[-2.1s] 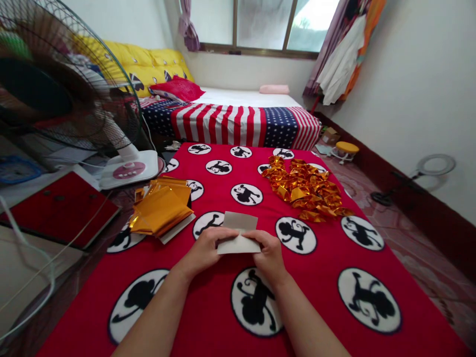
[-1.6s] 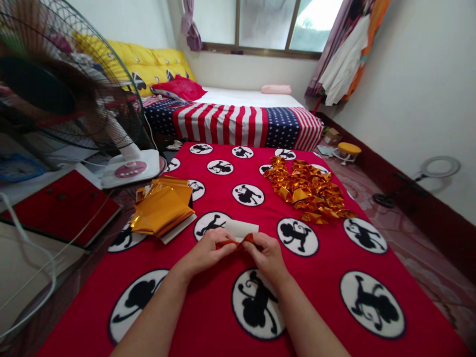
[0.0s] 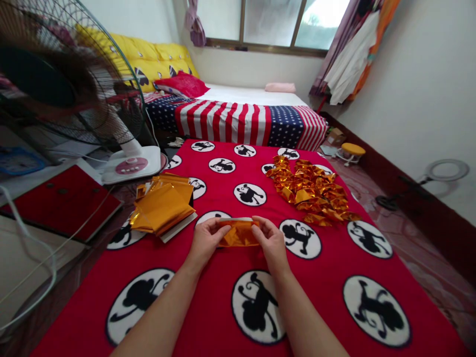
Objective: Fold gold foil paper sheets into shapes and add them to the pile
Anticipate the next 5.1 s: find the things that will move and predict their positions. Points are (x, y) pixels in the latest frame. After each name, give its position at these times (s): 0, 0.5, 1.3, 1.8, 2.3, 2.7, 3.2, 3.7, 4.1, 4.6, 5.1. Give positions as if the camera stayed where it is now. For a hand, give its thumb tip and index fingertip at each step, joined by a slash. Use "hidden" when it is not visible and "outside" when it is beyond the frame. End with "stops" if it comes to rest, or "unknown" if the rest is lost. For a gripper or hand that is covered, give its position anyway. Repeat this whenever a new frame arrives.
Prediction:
left hand: (233, 227)/(231, 223) (233, 227)/(233, 225) (233, 226)/(233, 228) (232, 225)/(233, 227) (231, 226)/(232, 229) (231, 225)/(233, 228) (231, 226)/(233, 229) (229, 226)/(229, 228) (227, 229)/(227, 231) (228, 231)/(232, 228) (234, 241)/(235, 236)
right hand: (252, 226)/(253, 219) (252, 226)/(254, 235) (254, 226)/(256, 238) (255, 226)/(258, 239) (256, 225)/(256, 237) (256, 225)/(257, 238) (257, 225)/(261, 241) (253, 226)/(255, 239) (250, 230)/(253, 239) (250, 230)/(250, 232) (248, 231)/(244, 231)

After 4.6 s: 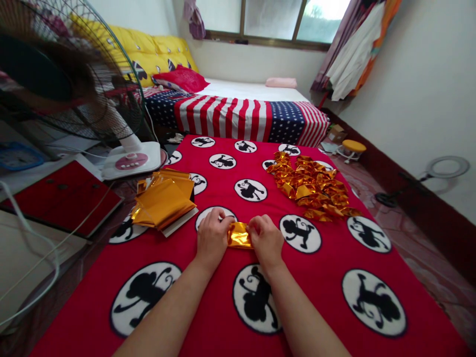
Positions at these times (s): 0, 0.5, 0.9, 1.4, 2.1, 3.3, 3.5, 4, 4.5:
left hand: (229, 226)/(233, 223) (235, 236)/(236, 231) (231, 243)/(237, 231) (233, 246)/(236, 230) (231, 246)/(237, 228) (238, 239)/(242, 226) (267, 256)/(267, 227) (240, 234)/(239, 214) (224, 228)/(229, 211)
right hand: (251, 225)/(250, 227) (249, 226)/(245, 226) (235, 234)/(244, 230) (237, 240)/(245, 228) (262, 243)/(259, 230) (225, 266)/(242, 231) (233, 262)/(234, 233) (228, 263)/(242, 230) (203, 281)/(224, 235)

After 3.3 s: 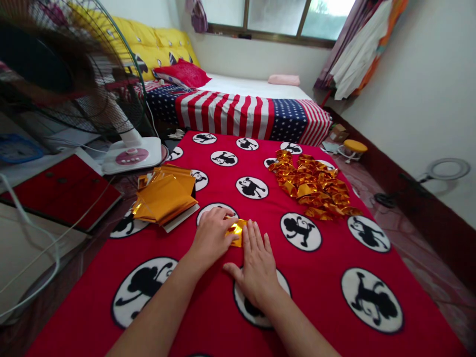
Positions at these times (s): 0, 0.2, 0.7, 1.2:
left hand: (239, 236)/(243, 224) (268, 253)/(269, 225) (241, 231)/(240, 212) (225, 225)/(230, 208)
right hand: (226, 262)/(243, 228) (233, 258)/(235, 230) (228, 259)/(243, 227) (204, 277)/(225, 232)

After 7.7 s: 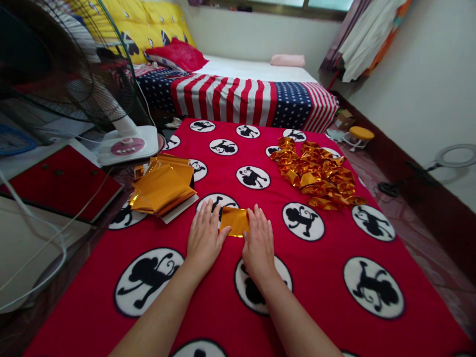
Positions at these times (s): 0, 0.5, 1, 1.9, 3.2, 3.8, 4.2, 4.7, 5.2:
gold foil sheet with white back: (236, 221) (236, 222) (240, 222) (229, 214) (240, 225) (237, 242) (238, 234) (239, 232) (249, 189)
left hand: (227, 226)/(220, 206) (222, 225)/(220, 207) (217, 225)/(218, 205) (257, 238)/(252, 209) (230, 226)/(222, 200) (225, 244)/(231, 246) (225, 248)/(229, 253) (221, 245)/(222, 251) (231, 182)/(235, 181)
right hand: (251, 234)/(248, 211) (259, 235)/(254, 210) (193, 243)/(216, 208) (238, 240)/(240, 213) (253, 224)/(261, 204) (259, 251)/(249, 251) (251, 252)/(248, 256) (254, 249)/(258, 255) (276, 188)/(273, 189)

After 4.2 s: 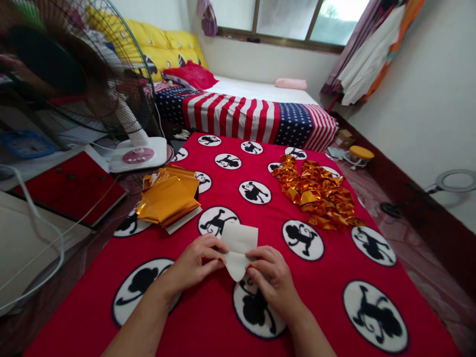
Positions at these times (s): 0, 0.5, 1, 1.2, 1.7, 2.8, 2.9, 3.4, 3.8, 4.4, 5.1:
gold foil sheet with white back: (238, 249) (239, 247) (251, 205) (252, 206) (243, 227) (243, 223) (244, 222) (244, 224) stops
left hand: (225, 262)/(228, 268) (221, 260)/(221, 266) (235, 199)/(239, 197) (232, 203)/(238, 202) (229, 240)/(234, 241) (228, 228)/(225, 233) (228, 228)/(225, 233) (228, 229)/(225, 234) (228, 233)/(227, 238) (227, 233)/(222, 240) (226, 229)/(222, 238)
right hand: (250, 269)/(247, 272) (254, 265)/(257, 273) (277, 206)/(274, 207) (277, 215)/(270, 213) (257, 244)/(251, 246) (260, 232)/(259, 238) (258, 233)/(259, 238) (259, 234)/(259, 241) (255, 241)/(254, 247) (258, 239)/(259, 247) (257, 236)/(260, 246)

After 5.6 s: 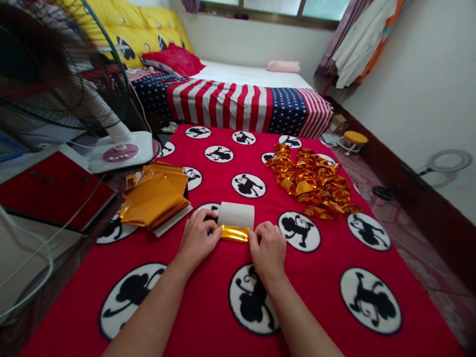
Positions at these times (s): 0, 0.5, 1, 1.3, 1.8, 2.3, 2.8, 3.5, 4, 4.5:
left hand: (218, 227)/(215, 237) (219, 227)/(215, 236) (219, 227)/(215, 237) (218, 228)/(213, 231) (219, 227)/(221, 227) (232, 230)/(221, 227) (220, 224)/(221, 220) (225, 231)/(221, 226) stops
right hand: (253, 231)/(255, 240) (253, 231)/(254, 238) (253, 231)/(255, 238) (252, 232)/(254, 238) (253, 232)/(255, 232) (256, 232)/(253, 233) (197, 242)/(218, 209) (217, 255)/(236, 221) (202, 265)/(227, 226) (237, 265)/(254, 232)

